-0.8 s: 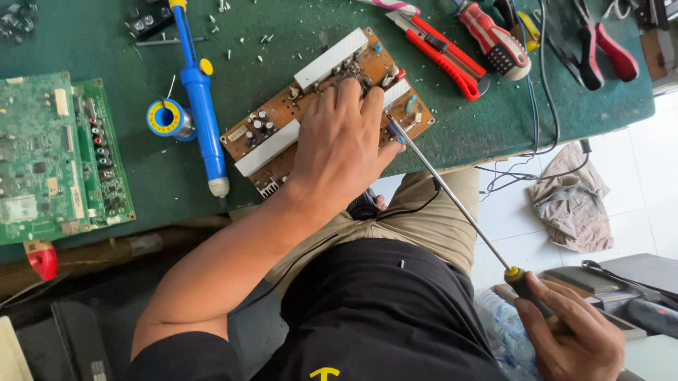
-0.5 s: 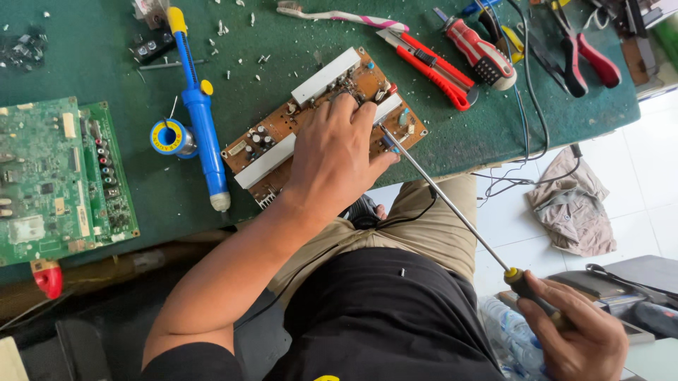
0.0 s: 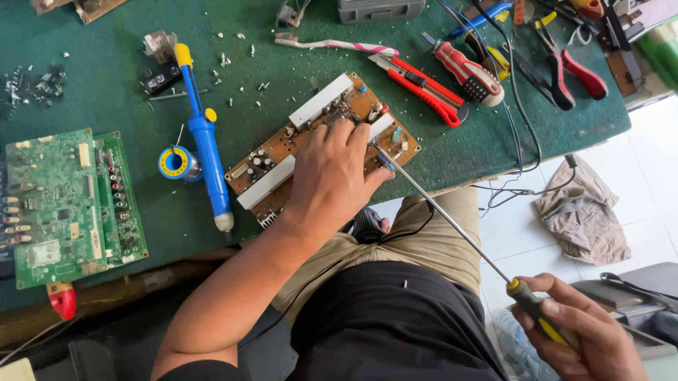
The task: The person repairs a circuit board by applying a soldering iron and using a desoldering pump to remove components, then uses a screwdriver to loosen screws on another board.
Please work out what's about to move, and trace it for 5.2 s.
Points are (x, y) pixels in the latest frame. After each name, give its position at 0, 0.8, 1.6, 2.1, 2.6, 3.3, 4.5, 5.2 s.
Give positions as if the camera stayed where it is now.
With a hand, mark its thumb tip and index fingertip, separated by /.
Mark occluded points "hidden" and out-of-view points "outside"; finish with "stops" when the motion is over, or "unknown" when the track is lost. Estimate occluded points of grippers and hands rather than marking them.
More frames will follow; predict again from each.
long screwdriver with yellow and black handle: (485, 257) (496, 241) (521, 202) (516, 186) (500, 176) (493, 214) stops
brown circuit board with silver heatsinks: (321, 152) (324, 169) (335, 172) (331, 172) stops
left hand: (391, 183)/(364, 146) (350, 149)/(347, 154) (350, 140)/(348, 136) (349, 130)/(348, 143) (358, 128)/(362, 137) (358, 132)/(369, 141) (233, 105)/(247, 103) (265, 95)/(265, 103)
right hand: (542, 314)/(529, 294) (518, 285)/(528, 263) (514, 215)/(530, 200) (488, 188)/(509, 201) (486, 180)/(498, 181) (478, 228)/(492, 233) stops

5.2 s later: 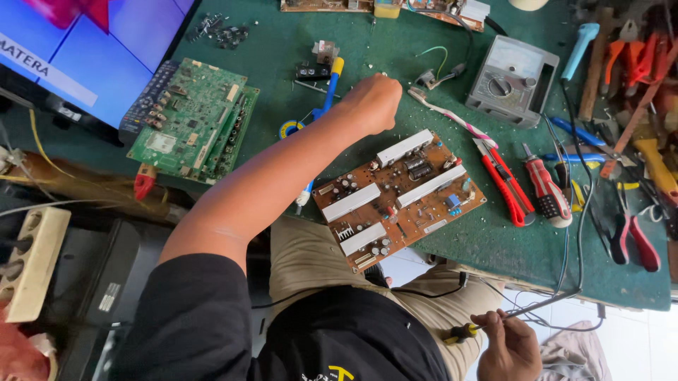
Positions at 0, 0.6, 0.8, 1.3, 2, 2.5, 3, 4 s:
long screwdriver with yellow and black handle: (512, 314) (521, 323) (518, 320) (517, 323) (478, 314) (631, 273) (672, 208) (635, 211)
red utility knife: (506, 184) (506, 184) (506, 184) (506, 184) (506, 184) (506, 184) (506, 184) (530, 234)
left hand: (379, 120)/(378, 125) (366, 87)/(370, 81) (377, 98)/(379, 89) (419, 149)/(423, 144) (427, 191)/(445, 195) (422, 199)/(444, 199) (435, 241)/(447, 215) (438, 254)/(448, 206)
right hand: (495, 322)/(503, 328) (499, 329)/(507, 336) (498, 326)/(507, 333) (488, 331)/(493, 339) (459, 327)/(462, 326) (595, 311)/(601, 305) (572, 216)/(594, 207) (518, 248)/(538, 223)

